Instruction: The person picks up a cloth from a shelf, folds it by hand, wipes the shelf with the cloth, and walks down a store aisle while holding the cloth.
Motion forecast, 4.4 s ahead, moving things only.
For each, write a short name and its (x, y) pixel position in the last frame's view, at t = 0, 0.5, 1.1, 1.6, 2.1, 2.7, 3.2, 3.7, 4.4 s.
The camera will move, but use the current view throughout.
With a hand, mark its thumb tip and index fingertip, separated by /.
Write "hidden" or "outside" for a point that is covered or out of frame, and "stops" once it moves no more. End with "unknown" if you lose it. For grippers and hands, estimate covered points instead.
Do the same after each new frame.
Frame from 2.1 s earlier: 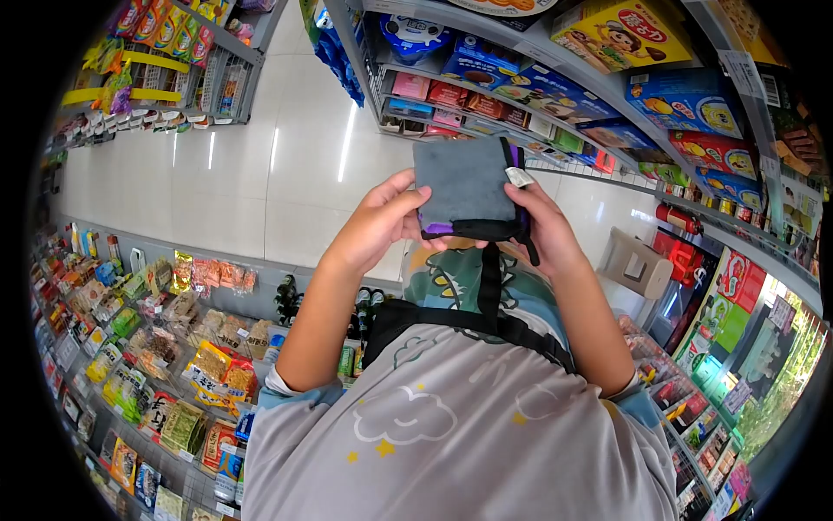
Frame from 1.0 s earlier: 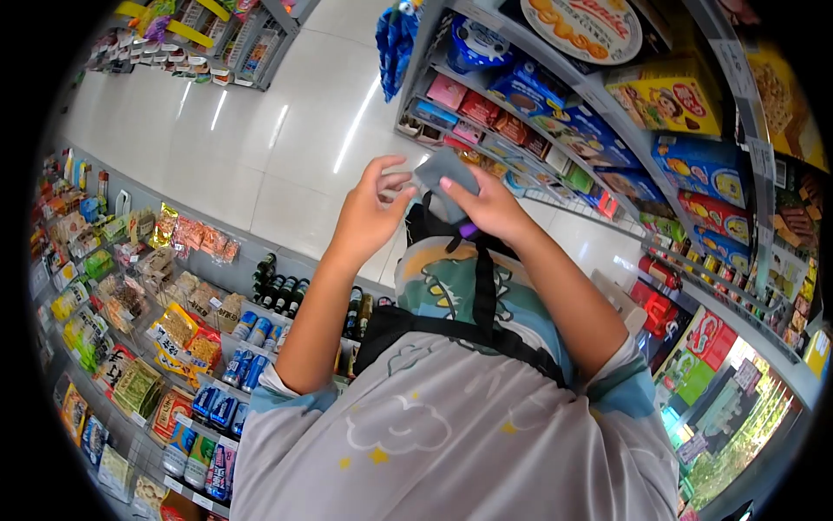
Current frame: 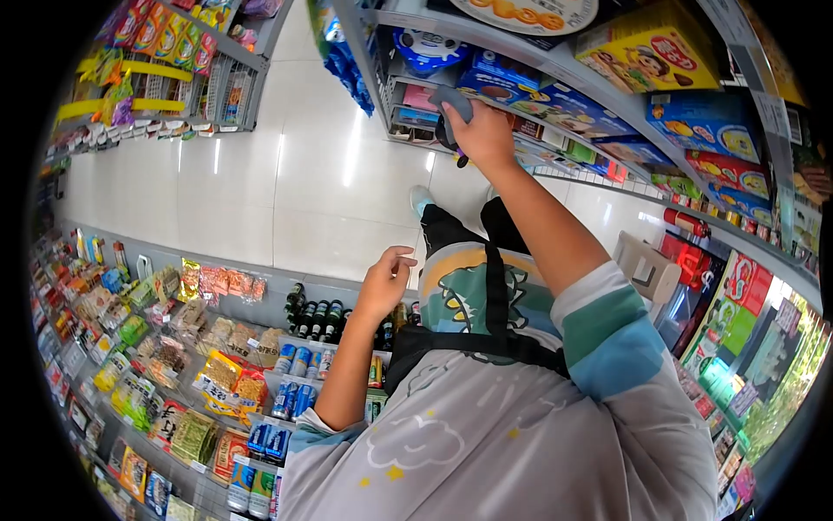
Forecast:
gray and purple cleaning cloth: (450, 112) (524, 137) (620, 183) (655, 210) (676, 270) (666, 312) (659, 323) (620, 337) (496, 384)
left hand: (405, 264)/(409, 252) (427, 263)/(436, 251) (498, 266)/(498, 258) (616, 276)/(614, 270) (678, 287)/(666, 269) (674, 314)/(665, 313) (656, 321)/(644, 332) (617, 322)/(606, 333) (465, 336)/(469, 348)
right hand: (447, 107)/(464, 108) (523, 129)/(531, 135) (622, 175)/(618, 180) (660, 208)/(649, 213) (676, 280)/(679, 255) (667, 318)/(669, 299) (665, 311)/(659, 306) (629, 327)/(615, 317) (501, 410)/(493, 374)

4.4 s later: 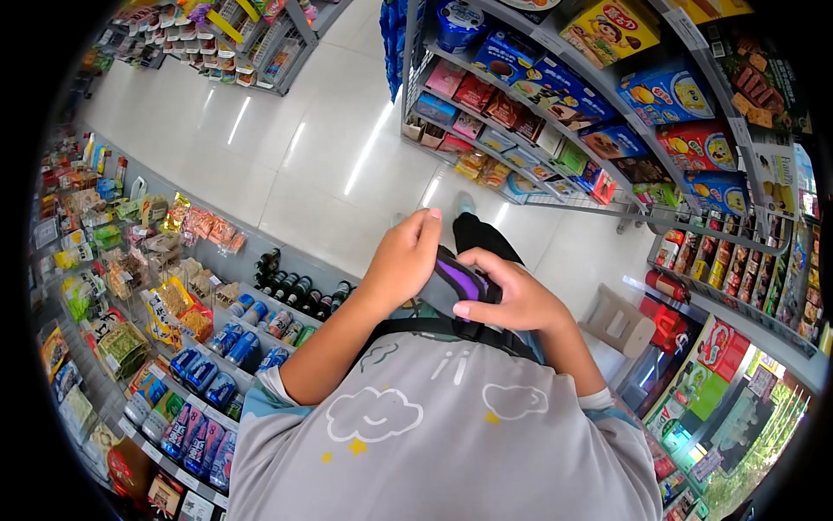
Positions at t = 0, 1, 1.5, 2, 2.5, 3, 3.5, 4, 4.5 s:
gray and purple cleaning cloth: (456, 281) (427, 219) (418, 212) (426, 230) (424, 228) (412, 229) (430, 236) (444, 194) (420, 105)
left hand: (434, 216)/(434, 240) (383, 213)/(377, 212) (415, 236)/(417, 231) (415, 260)/(416, 221) (415, 256)/(409, 226) (389, 230)/(390, 227) (420, 222)/(422, 215) (371, 225)/(378, 225) (420, 383)/(426, 384)
right hand: (457, 307)/(454, 268) (433, 252)/(450, 226) (420, 271)/(435, 240) (427, 259)/(446, 234) (436, 255)/(444, 234) (446, 250)/(453, 238) (457, 255)/(470, 219) (440, 201)/(447, 187) (415, 105)/(430, 105)

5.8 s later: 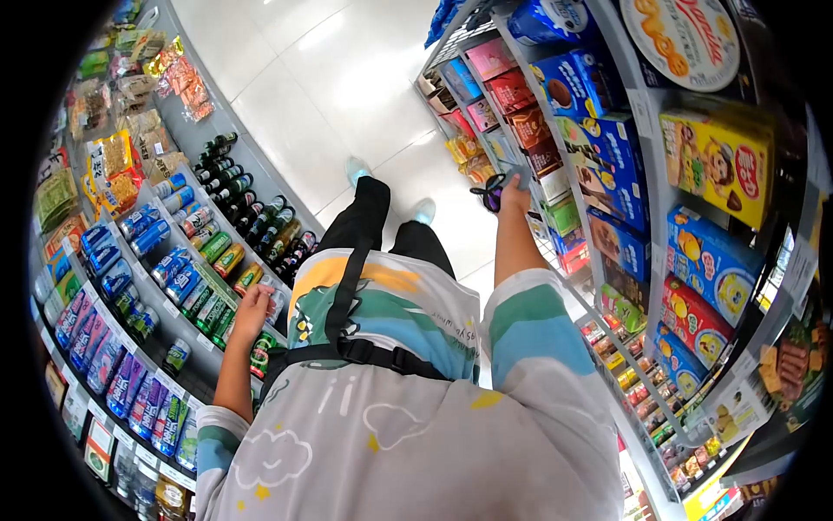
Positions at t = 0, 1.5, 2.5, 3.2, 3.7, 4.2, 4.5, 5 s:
gray and purple cleaning cloth: (502, 186) (506, 295) (530, 371) (488, 457) (488, 437) (483, 437) (484, 445) (486, 457)
left hand: (266, 291)/(272, 292) (416, 352)/(409, 331) (534, 423)/(557, 388) (481, 490)/(500, 481) (473, 442)/(498, 430) (471, 450)/(494, 440) unknown
right hand: (516, 171)/(520, 190) (512, 310)/(512, 291) (540, 361)/(548, 319) (530, 437)/(510, 422) (485, 454)/(483, 418) (447, 460)/(438, 434) unknown

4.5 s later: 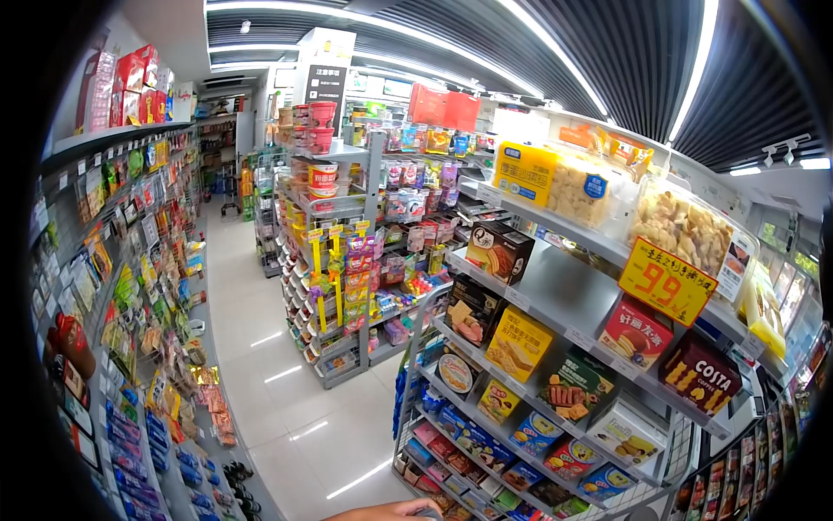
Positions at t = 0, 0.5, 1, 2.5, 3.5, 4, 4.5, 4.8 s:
gray and purple cleaning cloth: (428, 515) (429, 516) (426, 511) outside hidden hidden (718, 375) (724, 394)

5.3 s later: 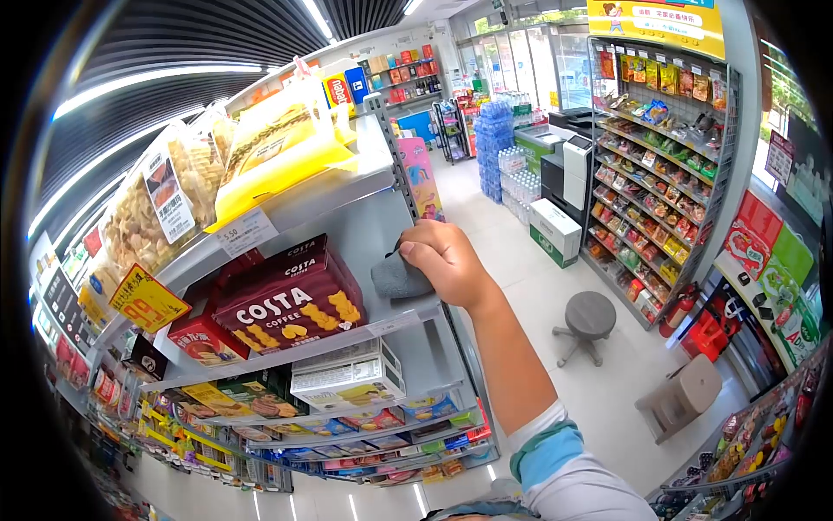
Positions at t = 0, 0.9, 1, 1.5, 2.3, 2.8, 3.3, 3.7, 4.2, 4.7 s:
gray and purple cleaning cloth: (400, 276) (482, 465) (460, 493) outside outside outside outside outside outside outside
left hand: outside/(479, 520) (476, 495)/(493, 477) (464, 508)/(469, 483) outside outside outside outside outside unknown
right hand: (405, 247)/(417, 260) (518, 441)/(498, 450) (451, 485)/(463, 484) (380, 520)/(372, 508) outside outside outside outside unknown

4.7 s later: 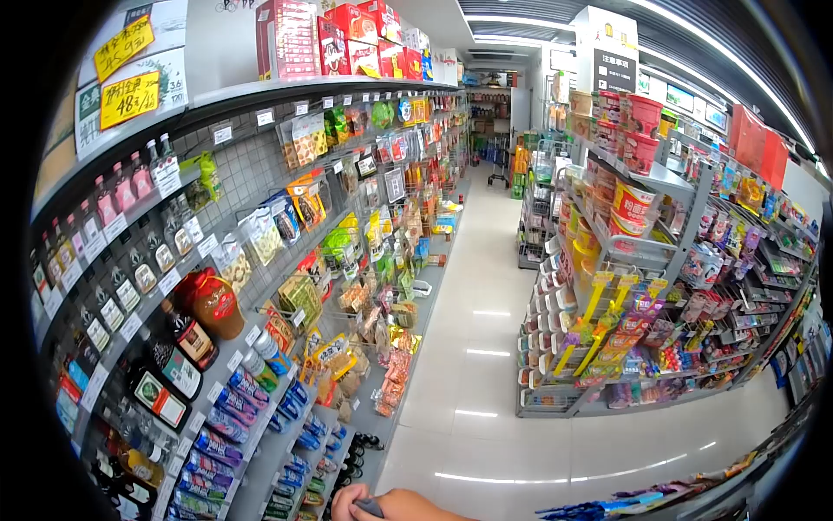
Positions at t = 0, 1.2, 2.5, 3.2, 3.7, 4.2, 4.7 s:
gray and purple cleaning cloth: (368, 508) (436, 328) (458, 222) (474, 197) (480, 188) (470, 177) (467, 178)
left hand: (351, 486)/(364, 486) (430, 319)/(429, 310) (448, 219)/(447, 221) (470, 190)/(470, 193) (478, 179)/(478, 182) (471, 173)/(471, 174) (467, 175)/(466, 175)
right hand: (356, 514)/(381, 519) (443, 337)/(444, 335) (461, 218)/(463, 224) (475, 206)/(480, 202) (482, 192)/(483, 191) (471, 178)/(471, 178) (471, 178)/(470, 178)

